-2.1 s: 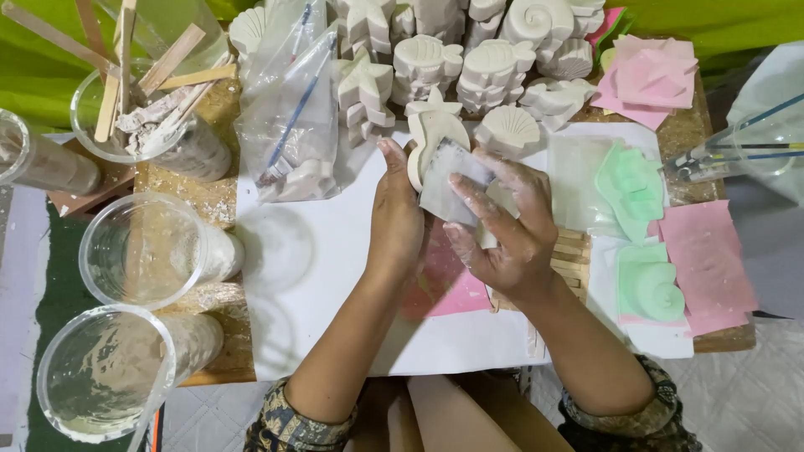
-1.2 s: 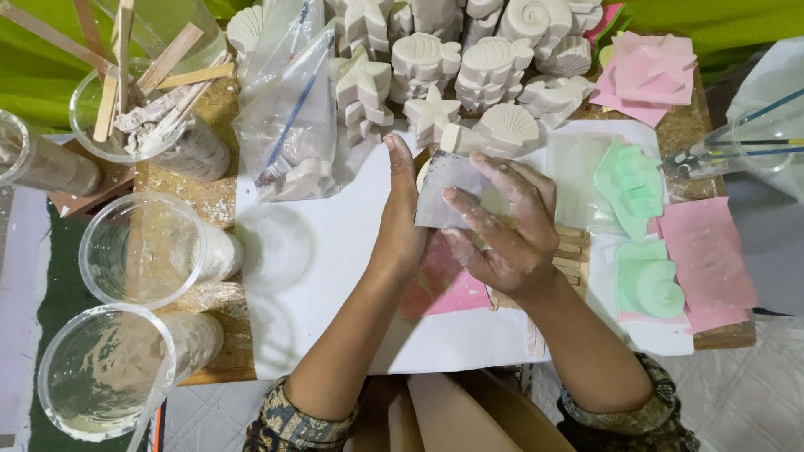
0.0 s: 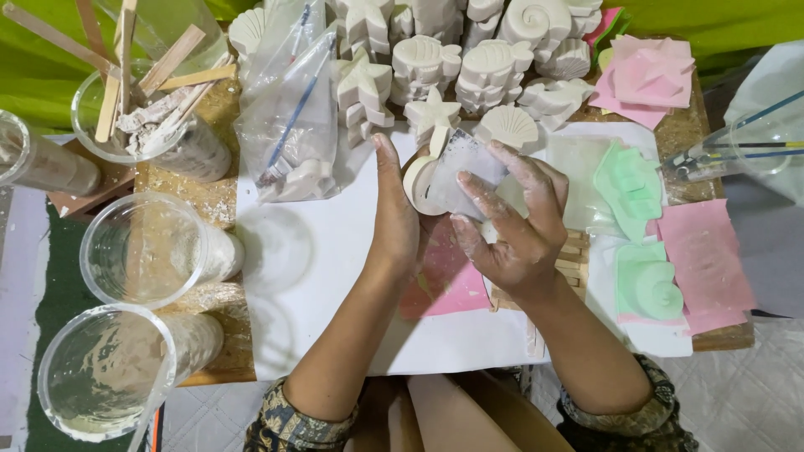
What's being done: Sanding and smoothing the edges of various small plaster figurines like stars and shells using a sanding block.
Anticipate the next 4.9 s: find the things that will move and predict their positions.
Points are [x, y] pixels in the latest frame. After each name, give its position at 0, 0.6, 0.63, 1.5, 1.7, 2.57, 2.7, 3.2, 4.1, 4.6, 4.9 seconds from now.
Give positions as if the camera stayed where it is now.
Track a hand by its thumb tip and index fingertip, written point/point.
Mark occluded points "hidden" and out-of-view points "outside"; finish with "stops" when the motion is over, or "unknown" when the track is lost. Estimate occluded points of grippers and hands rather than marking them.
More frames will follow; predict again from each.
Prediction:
white plaster spiral shell: [431, 176] [427, 158] [427, 159] [408, 151] [419, 162] [438, 184] [436, 185] [435, 180] [417, 165] [431, 186] [439, 191]
small gray sanding pad: [462, 173] [457, 180] [461, 176] [458, 186] [469, 178] [477, 173] [479, 171] [471, 172] [447, 211] [475, 184] [490, 177]
left hand: [375, 116]/[447, 126] [381, 119]/[426, 128] [382, 120]/[427, 129] [350, 133]/[409, 123] [369, 137]/[430, 139] [395, 132]/[473, 147] [391, 132]/[472, 146] [396, 109]/[435, 113] [376, 124]/[427, 121] [393, 124]/[458, 126] [387, 121]/[470, 144]
right hand: [455, 211]/[461, 175] [444, 215]/[448, 180] [446, 215]/[449, 180] [454, 219]/[450, 187] [463, 210]/[464, 177] [472, 212]/[474, 172] [473, 213]/[474, 170] [462, 214]/[462, 176] [450, 249]/[439, 218] [468, 225]/[464, 186] [488, 216]/[481, 176]

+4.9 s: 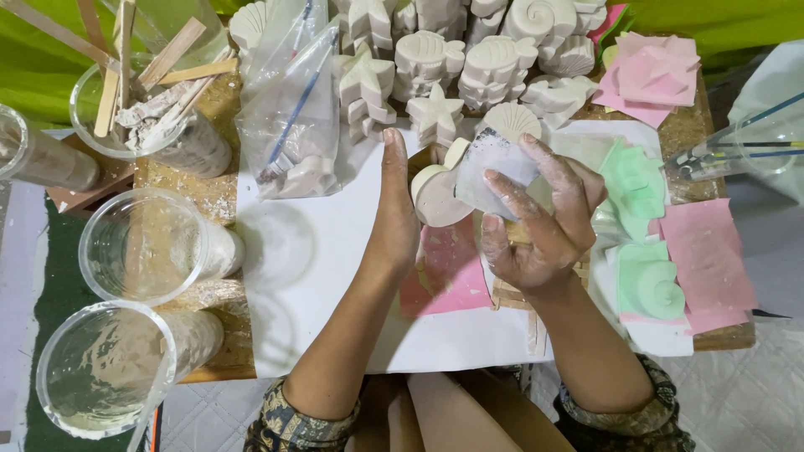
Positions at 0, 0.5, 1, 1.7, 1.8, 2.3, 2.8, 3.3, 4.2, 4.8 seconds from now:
white plaster spiral shell: [443, 188] [442, 191] [438, 183] [436, 147] [447, 152] [496, 144] [478, 137] [446, 124] [447, 130] [455, 143]
small gray sanding pad: [495, 175] [484, 184] [459, 195] [478, 181] [493, 188] [559, 163] [530, 153] [481, 171] [467, 179] [477, 173]
left hand: [392, 117]/[475, 141] [394, 130]/[478, 169] [397, 127]/[413, 133] [400, 127]/[446, 127] [423, 136]/[451, 125] [462, 153]/[468, 126] [445, 142]/[452, 125] [407, 141]/[422, 124] [409, 138]/[431, 129] [416, 134]/[440, 142]
right hand: [492, 214]/[486, 174] [482, 228]/[475, 183] [461, 237]/[457, 199] [484, 228]/[473, 173] [469, 224]/[480, 164] [542, 169]/[528, 172] [548, 187]/[532, 127] [458, 207]/[470, 161] [455, 211]/[457, 176] [465, 206]/[472, 168]

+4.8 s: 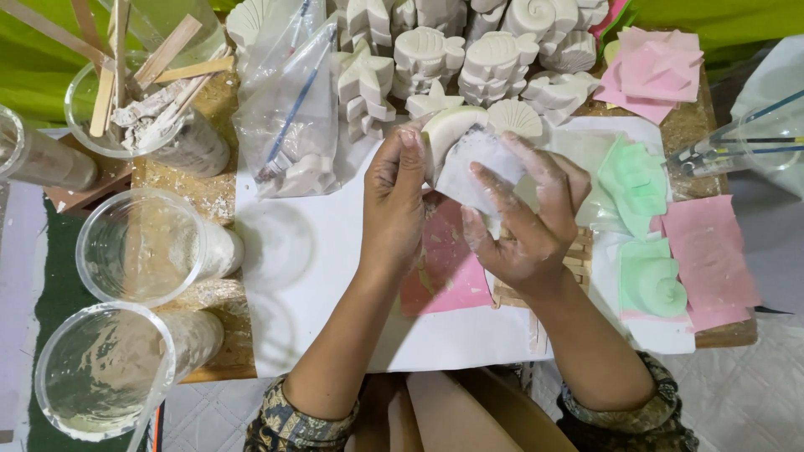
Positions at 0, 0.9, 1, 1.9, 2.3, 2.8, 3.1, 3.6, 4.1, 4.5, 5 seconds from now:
white plaster spiral shell: [455, 141] [472, 160] [468, 154] [473, 147] [457, 137] [438, 132] [432, 132] [427, 131] [428, 137] [448, 153] [459, 168]
small gray sanding pad: [477, 171] [506, 153] [490, 162] [467, 183] [472, 171] [446, 191] [449, 188] [447, 195] [490, 166] [487, 170] [509, 160]
left hand: [416, 132]/[440, 140] [446, 140]/[457, 166] [443, 141]/[451, 162] [443, 140]/[457, 151] [426, 136]/[425, 161] [402, 128]/[427, 132] [396, 126]/[421, 122] [384, 126]/[408, 114] [373, 124]/[407, 107] [397, 130]/[431, 115] [444, 143]/[459, 140]
right hand: [466, 205]/[472, 166] [495, 186]/[501, 150] [487, 197]/[487, 160] [463, 218]/[462, 178] [471, 201]/[468, 167] [447, 220]/[441, 189] [451, 216]/[446, 186] [450, 219]/[441, 197] [479, 202]/[487, 161] [475, 217]/[483, 167] [490, 201]/[497, 157]

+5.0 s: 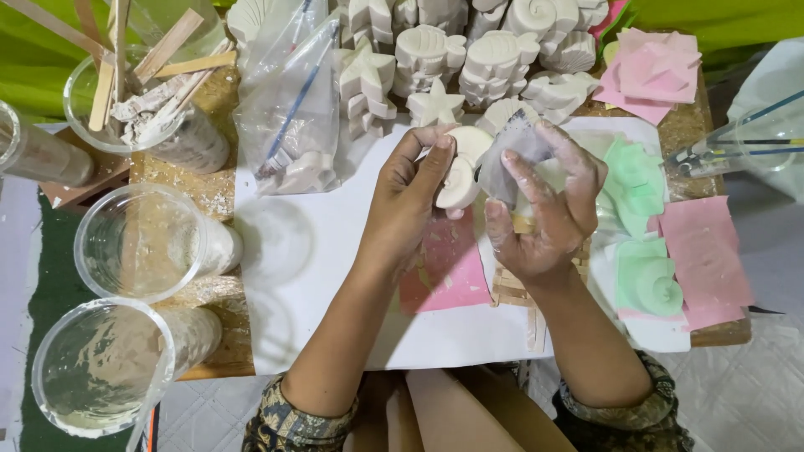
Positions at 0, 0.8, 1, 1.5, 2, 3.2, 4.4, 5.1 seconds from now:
small gray sanding pad: [511, 158] [498, 176] [476, 208] [534, 149] [524, 175] [477, 217] [500, 197] [484, 216]
left hand: [446, 141]/[461, 138] [454, 146]/[454, 134] [456, 140]/[459, 121] [452, 142]/[457, 136] [451, 144]/[460, 134] [463, 148]/[479, 139] [474, 163]/[468, 153] [473, 172]/[474, 163]
right hand: [492, 199]/[498, 155] [489, 226]/[485, 174] [474, 247]/[470, 208] [517, 202]/[519, 150] [507, 223]/[512, 170] [473, 257]/[462, 219] [489, 249]/[493, 192] [475, 265]/[474, 217]

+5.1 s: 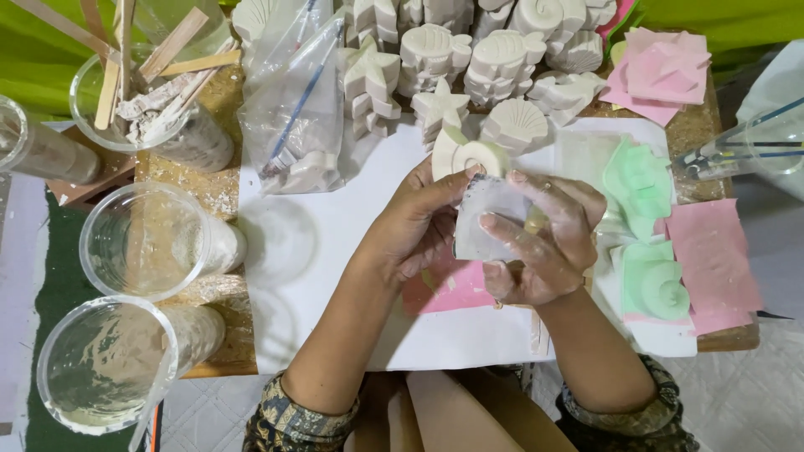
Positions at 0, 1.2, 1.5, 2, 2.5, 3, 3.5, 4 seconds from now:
white plaster spiral shell: [467, 161] [393, 119] [393, 110] [460, 163] [485, 136] outside outside outside
small gray sanding pad: [490, 218] [512, 140] [453, 189] [486, 200] stops
left hand: [478, 173]/[480, 164] [399, 110]/[386, 86] [350, 120]/[372, 91] [430, 135]/[446, 122] [403, 117]/[439, 115] [333, 133]/[349, 124] [333, 141]/[338, 130] [333, 137]/[343, 130]
right hand: [479, 267]/[479, 218] [503, 158]/[498, 119] [464, 221]/[447, 180] [449, 195]/[453, 119] [461, 177]/[503, 100] [513, 11]/outside [533, 14]/outside outside

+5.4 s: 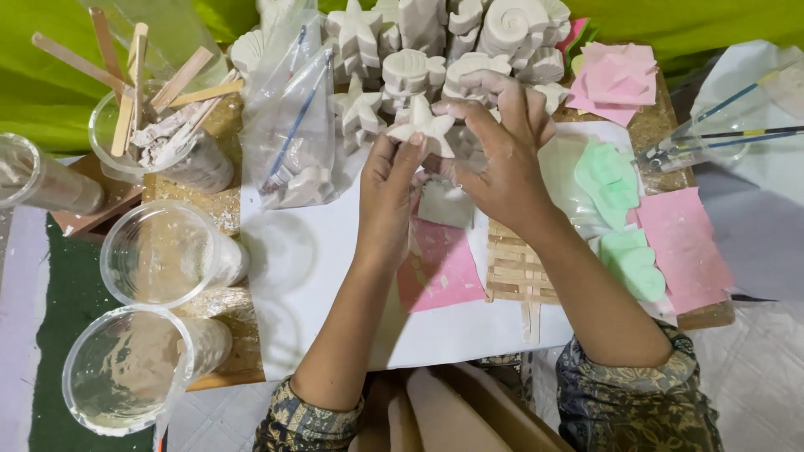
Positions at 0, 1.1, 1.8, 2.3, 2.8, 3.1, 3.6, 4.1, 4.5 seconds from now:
small gray sanding pad: [446, 205] [497, 167] [562, 167] [555, 152] [561, 151] [570, 160] [560, 180] [543, 178] [540, 177]
white plaster star: [422, 128] [468, 117] [505, 143] [499, 141] [500, 136] [497, 138] [491, 139] [487, 146] [484, 147]
left hand: [422, 137]/[427, 139] [436, 137]/[431, 130] [478, 167]/[470, 156] [463, 173]/[460, 161] [463, 167]/[457, 154] [461, 167]/[459, 152] [454, 166]/[453, 152] [451, 168]/[452, 151] [444, 170]/[450, 154]
right hand: [450, 154]/[436, 113] [469, 177]/[479, 184] [517, 186]/[513, 169] [530, 175]/[517, 158] [526, 177]/[513, 150] [535, 179]/[518, 160] [523, 196]/[509, 186] [503, 199]/[494, 189] [504, 198]/[499, 190]

